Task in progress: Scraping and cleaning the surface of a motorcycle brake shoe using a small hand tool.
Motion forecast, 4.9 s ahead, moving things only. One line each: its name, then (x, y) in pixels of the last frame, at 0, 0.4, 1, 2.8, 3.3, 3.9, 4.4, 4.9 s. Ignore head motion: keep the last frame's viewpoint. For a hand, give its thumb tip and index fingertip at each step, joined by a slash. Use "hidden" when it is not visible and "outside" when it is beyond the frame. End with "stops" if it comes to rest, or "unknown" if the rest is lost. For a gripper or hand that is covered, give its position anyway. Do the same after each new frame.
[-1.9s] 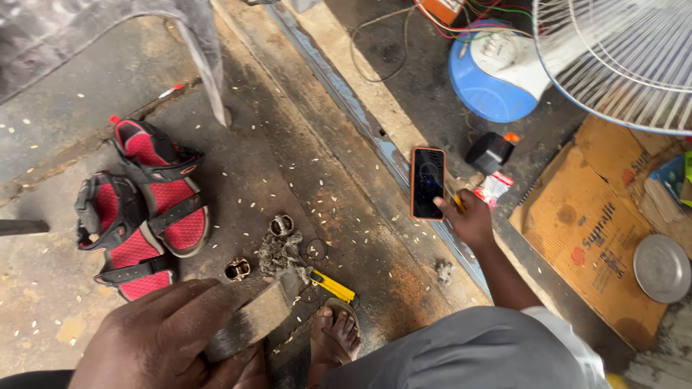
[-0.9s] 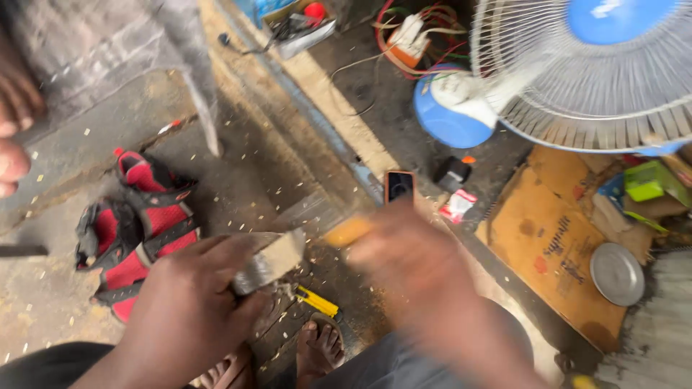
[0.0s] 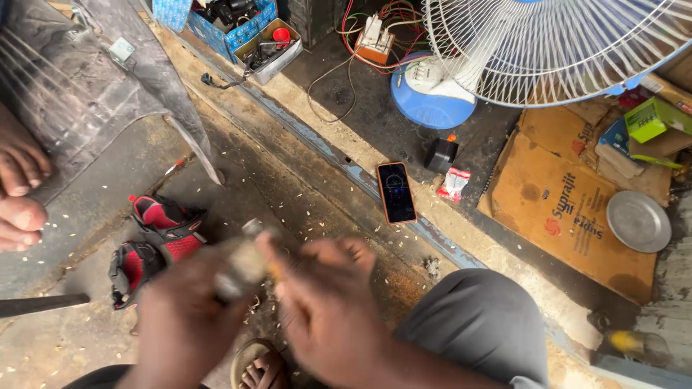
motorcycle brake shoe: (242, 269) (257, 283) (258, 277) hidden hidden (225, 300) (231, 239) (233, 251)
thin scraper blade with orange-yellow handle: (271, 266) (277, 259) (281, 258) (434, 186) (410, 195) (431, 169) (260, 257) (249, 256)
left hand: (253, 294)/(243, 257) (256, 309)/(252, 258) (249, 301)/(241, 262) unknown
right hand: (280, 288)/(266, 231) (286, 278)/(269, 223) (287, 285)/(273, 234) (431, 185)/(431, 185) (415, 199)/(409, 182) (432, 174)/(433, 168) (272, 273)/(251, 224) (262, 265)/(243, 224)

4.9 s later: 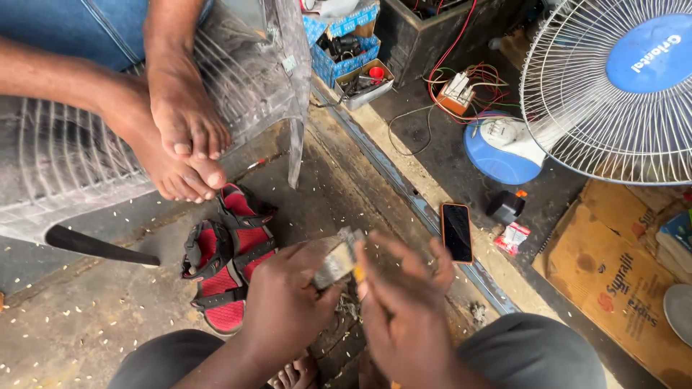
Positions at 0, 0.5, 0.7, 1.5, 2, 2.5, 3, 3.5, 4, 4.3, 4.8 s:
motorcycle brake shoe: (335, 264) (344, 269) (341, 277) (337, 272) (322, 257) (336, 264) (344, 284) (342, 288) (321, 256) (324, 259) (336, 276)
thin scraper blade with orange-yellow handle: (359, 272) (367, 263) (367, 255) (366, 262) (353, 277) (364, 273) (369, 257) (370, 258) (356, 276) (352, 279) (361, 268)
left hand: (340, 289)/(338, 249) (338, 287)/(331, 276) (336, 293)/(331, 266) (335, 295)/(334, 266) (331, 284)/(327, 257) (338, 284)/(336, 254) (339, 301)/(342, 263) (339, 302)/(334, 270) (331, 284)/(328, 248) (332, 287)/(334, 261) (337, 292)/(334, 261)
right hand: (367, 283)/(361, 242) (368, 281)/(363, 236) (370, 276)/(367, 230) (371, 277)/(367, 233) (363, 286)/(363, 239) (369, 283)/(363, 242) (365, 278)/(365, 233) (372, 279)/(371, 231) (364, 284)/(363, 239) stops

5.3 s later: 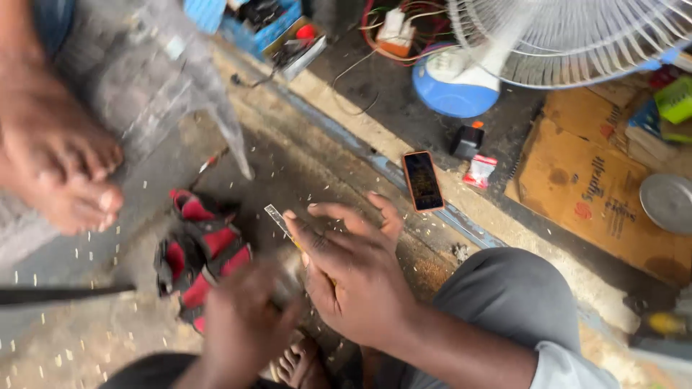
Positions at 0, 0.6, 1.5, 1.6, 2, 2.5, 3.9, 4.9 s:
motorcycle brake shoe: (287, 283) (271, 269) (248, 246) (284, 287) (272, 274) (252, 257) (281, 284) (265, 253)
thin scraper blade with orange-yellow handle: (292, 238) (269, 226) (264, 239) (275, 222) (266, 222) (256, 233) (267, 226) (273, 222)
left hand: (288, 289)/(278, 248) (280, 280)/(272, 245) (269, 265)/(262, 238) (287, 282)/(282, 247) (277, 275)/(267, 240) (276, 273)/(265, 261) (287, 286)/(284, 256) (278, 269)/(265, 232)
right hand: (303, 258)/(282, 212) (299, 267)/(280, 219) (296, 270)/(276, 222) (299, 266)/(279, 217) (296, 270)/(277, 221) (300, 276)/(275, 224) (300, 270)/(278, 218) (303, 266)/(282, 215)

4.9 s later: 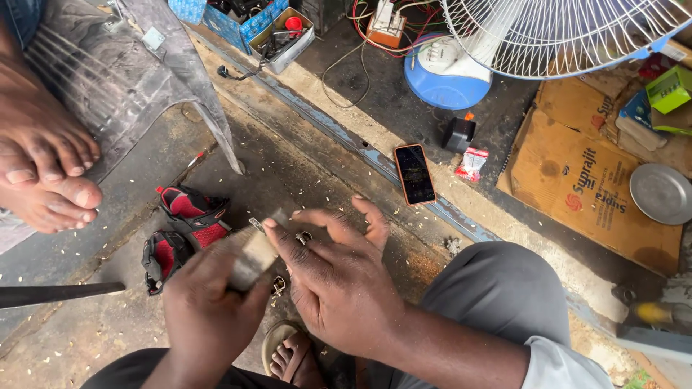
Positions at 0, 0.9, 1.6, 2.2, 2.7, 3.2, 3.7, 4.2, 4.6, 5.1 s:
motorcycle brake shoe: (254, 256) (281, 296) (270, 279) (281, 291) (247, 257) (281, 292) (239, 246) (283, 297) (263, 277) (251, 259)
left hand: (268, 272)/(253, 236) (286, 298)/(281, 270) (278, 289)/(273, 273) (284, 293)/(280, 262) (271, 272)/(258, 258) (285, 298)/(282, 258) (267, 267)/(251, 240) (286, 302)/(282, 268) (273, 278)/(263, 264) (268, 272)/(261, 247)

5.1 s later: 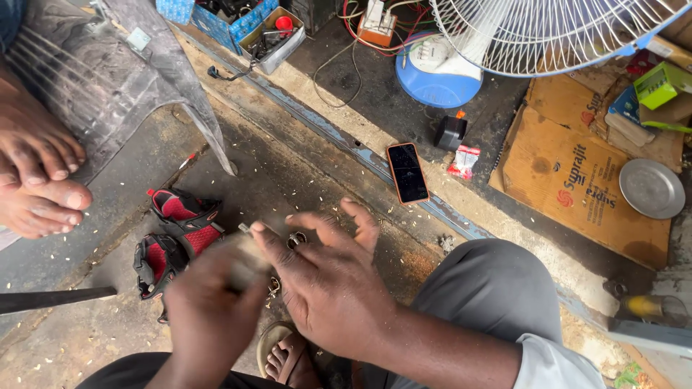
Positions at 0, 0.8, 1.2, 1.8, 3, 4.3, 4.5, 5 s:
motorcycle brake shoe: (247, 264) (274, 283) (272, 280) (250, 258) (257, 256) (251, 257) (284, 281) (257, 258)
thin scraper blade with orange-yellow handle: (245, 230) (258, 222) (257, 221) (252, 225) (275, 236) (278, 236) (284, 234) (267, 241)
left hand: (264, 276)/(256, 252) (281, 286)/(274, 254) (277, 287)/(274, 258) (273, 278)/(261, 255) (269, 278)/(249, 240) (261, 275)/(244, 236) (288, 291)/(274, 252) (273, 279)/(260, 248)
right hand: (284, 271)/(258, 219) (289, 267)/(266, 215) (291, 265)/(266, 213) (289, 264)/(264, 213) (292, 255)/(271, 207) (294, 259)/(275, 209) (295, 257)/(273, 206) (287, 258)/(269, 212)

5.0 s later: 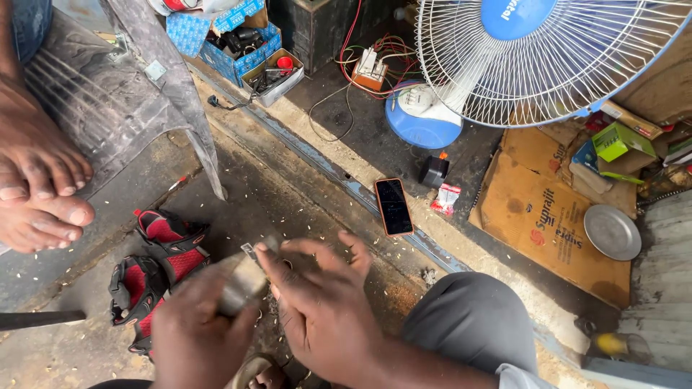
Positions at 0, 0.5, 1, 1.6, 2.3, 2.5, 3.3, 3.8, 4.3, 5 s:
motorcycle brake shoe: (244, 281) (266, 295) (252, 287) (250, 285) (270, 295) (244, 278) (239, 276) (259, 293) (268, 300) (275, 304)
thin scraper blade with orange-yellow handle: (259, 265) (273, 248) (258, 245) (254, 252) (269, 239) (254, 252) (259, 249) (263, 244) (260, 242) (277, 248)
left hand: (259, 304)/(249, 271) (267, 310)/(257, 283) (262, 310)/(248, 270) (262, 305)/(251, 269) (273, 309)/(261, 274) (260, 298)/(251, 269) (252, 299)/(236, 256) (266, 316)/(256, 268) (276, 317)/(265, 282) (276, 318)/(265, 288)

